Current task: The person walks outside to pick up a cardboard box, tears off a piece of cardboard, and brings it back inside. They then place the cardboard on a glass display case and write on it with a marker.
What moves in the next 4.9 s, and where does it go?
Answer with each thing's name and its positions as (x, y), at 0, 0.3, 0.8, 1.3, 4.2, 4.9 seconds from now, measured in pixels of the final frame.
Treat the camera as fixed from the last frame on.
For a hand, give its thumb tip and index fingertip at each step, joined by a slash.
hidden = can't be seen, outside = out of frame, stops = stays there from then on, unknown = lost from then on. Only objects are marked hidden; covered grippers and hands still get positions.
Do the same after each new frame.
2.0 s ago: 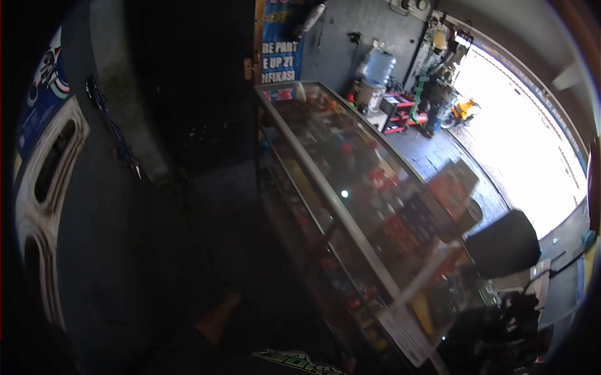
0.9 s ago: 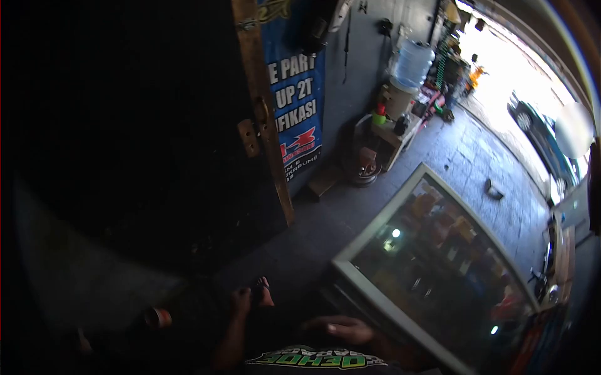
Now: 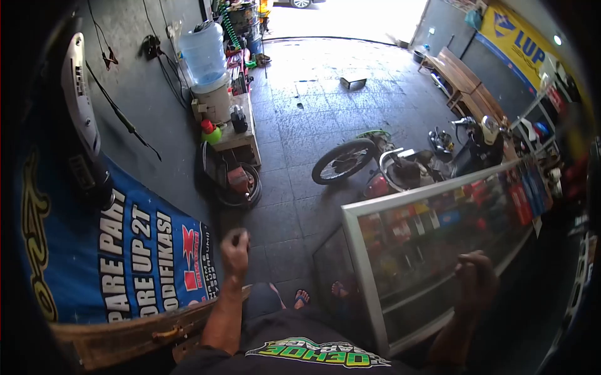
left hand: (243, 234)/(245, 235) (120, 104)/(128, 64) outside outside unknown
right hand: (469, 260)/(463, 257) (292, 30)/outside outside outside unknown

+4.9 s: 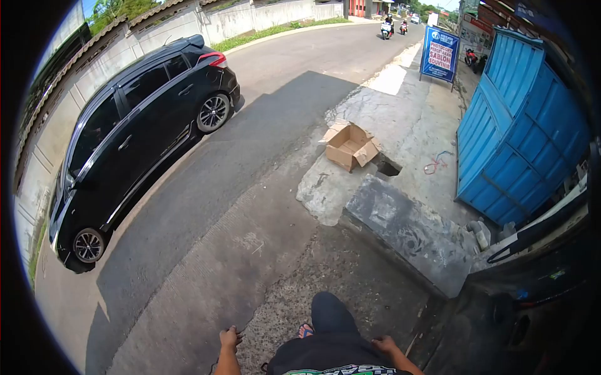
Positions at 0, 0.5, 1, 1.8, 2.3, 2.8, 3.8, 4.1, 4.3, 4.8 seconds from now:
open cardboard box: (350, 146) (350, 146) (350, 146) (350, 146) (349, 145) (350, 150) (347, 163) (343, 170) stops
flat rectangular cardboard piece: hidden hidden hidden hidden (331, 151) (342, 156) (323, 171) (330, 162) (330, 179) (323, 246)
left hand: (235, 325)/(236, 327) (251, 214)/(252, 218) unknown
right hand: (373, 336)/(375, 336) (371, 167)/(371, 167) unknown

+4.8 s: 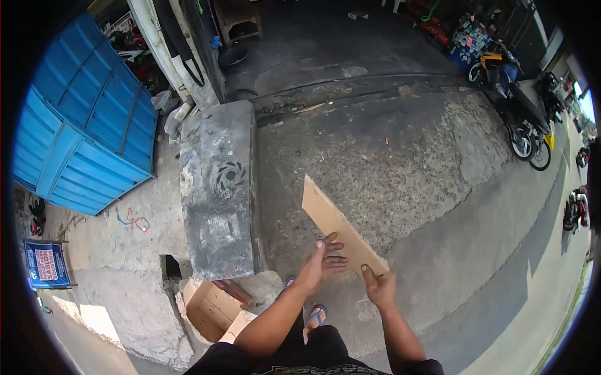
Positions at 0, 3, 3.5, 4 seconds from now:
flat rectangular cardboard piece: (343, 230) outside outside outside
left hand: (324, 241)/(328, 239) outside outside outside
right hand: (358, 271)/(362, 254) outside outside outside

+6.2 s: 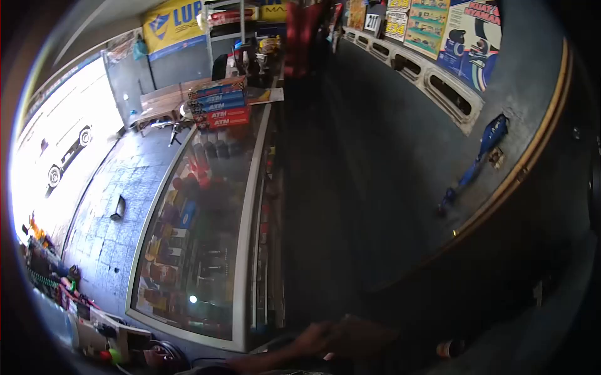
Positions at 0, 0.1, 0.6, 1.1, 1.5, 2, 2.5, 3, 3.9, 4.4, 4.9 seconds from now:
flat rectangular cardboard piece: hidden (366, 301) (194, 235) (198, 210) (198, 210) (198, 210) (198, 210) (198, 210) (198, 210) (198, 210) (192, 209)
black marker pen: hidden hidden hidden hidden hidden hidden hidden (261, 86) (254, 112) (248, 137) (223, 164)
small black pen cap: hidden hidden hidden hidden hidden hidden hidden hidden hidden (248, 151) (187, 244)
grey calculator: hidden hidden hidden (258, 82) (250, 87) (288, 59) (274, 74) (277, 58) hidden hidden hidden
orange and yellow notebook with car picture: (260, 96) (260, 96) (260, 96) (260, 96) (260, 96) (260, 96) (254, 90) (247, 82) (259, 94) stops

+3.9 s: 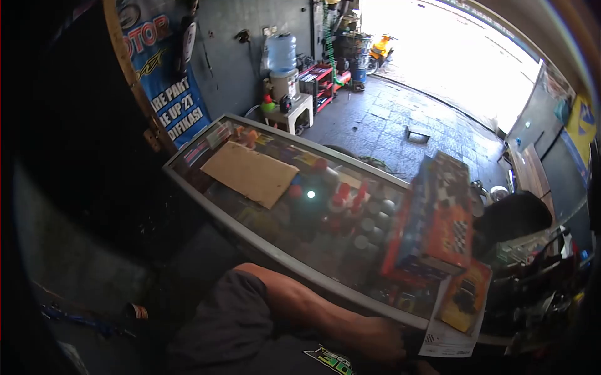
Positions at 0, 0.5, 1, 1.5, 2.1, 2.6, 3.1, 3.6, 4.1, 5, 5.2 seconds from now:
flat rectangular cardboard piece: (250, 173) (250, 173) (252, 166) (263, 163) (262, 168) (259, 164) (251, 156) (251, 156) (256, 161) (262, 168) (262, 168)
black marker pen: (358, 275) (273, 234) (254, 193) (275, 193) (252, 177) (239, 175) (237, 176) (237, 175) (239, 172) stops
small black pen cap: hidden (254, 225) (219, 163) hidden hidden (245, 163) hidden hidden hidden (209, 152) (209, 152)
left hand: (388, 358)/(394, 345) (249, 239)/(251, 236) (216, 153)/(212, 156) (241, 143)/(239, 132) (240, 161)/(244, 152) (229, 170)/(233, 161) (230, 156)/(229, 158) (222, 169)/(237, 159) (224, 172)/(241, 162) stops
right hand: (408, 374)/(410, 362) (269, 233)/(276, 231) (255, 189)/(255, 191) (278, 182)/(277, 188) (246, 176)/(250, 171) (234, 176)/(237, 172) (232, 177)/(236, 172) (232, 176)/(236, 171) (234, 173)/(238, 169) stops

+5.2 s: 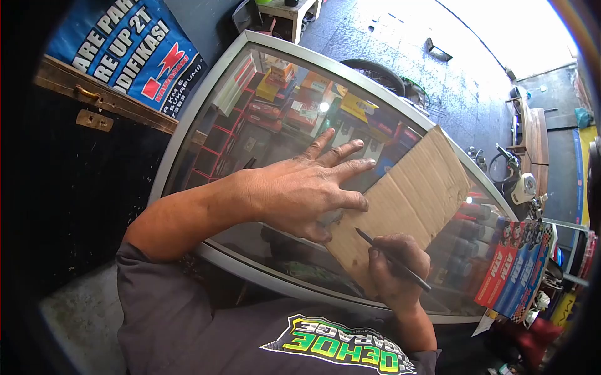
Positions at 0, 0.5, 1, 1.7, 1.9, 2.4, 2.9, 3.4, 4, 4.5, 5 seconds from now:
black marker pen: (393, 259) (392, 257) (409, 269) (424, 271) (421, 251) (407, 244) (424, 258) (418, 239) (435, 249) (445, 236) (452, 217)
right hand: (373, 249)/(379, 239) (373, 245)/(380, 235) (388, 261)/(393, 255) (405, 263)/(410, 256) (402, 245)/(404, 236) (392, 239)/(394, 229) (409, 250)/(411, 244) (404, 233)/(406, 223) (417, 242)/(421, 234) (429, 227)/(431, 220) (437, 208)/(438, 201)

